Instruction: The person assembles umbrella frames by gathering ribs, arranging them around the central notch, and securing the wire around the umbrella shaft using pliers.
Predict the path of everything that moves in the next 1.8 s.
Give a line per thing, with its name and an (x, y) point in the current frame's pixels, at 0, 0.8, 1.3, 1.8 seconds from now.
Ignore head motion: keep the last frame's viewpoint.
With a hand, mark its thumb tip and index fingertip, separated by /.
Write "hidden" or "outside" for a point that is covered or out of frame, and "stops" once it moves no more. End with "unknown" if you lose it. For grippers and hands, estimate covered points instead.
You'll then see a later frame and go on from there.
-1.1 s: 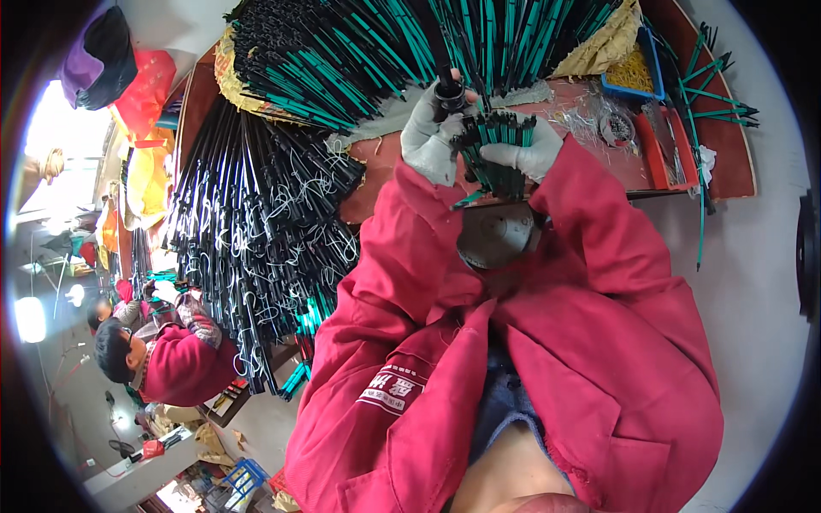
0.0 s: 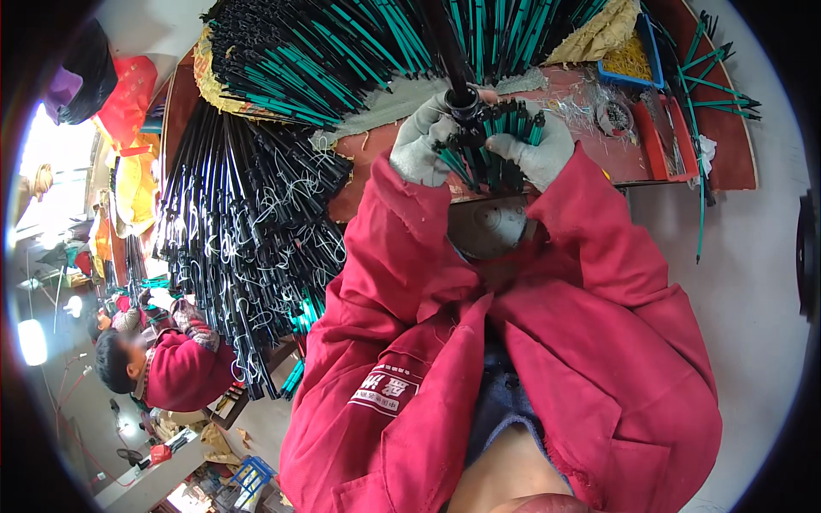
black umbrella shaft: (459, 90) (473, 115) (476, 105) (479, 119)
left hand: (443, 124)/(467, 88) (441, 131)/(479, 116) (482, 134)/(471, 104) (523, 175)/(484, 123)
right hand: (487, 140)/(488, 116) (491, 173)/(486, 127) (491, 162)/(488, 120) (516, 171)/(513, 148)

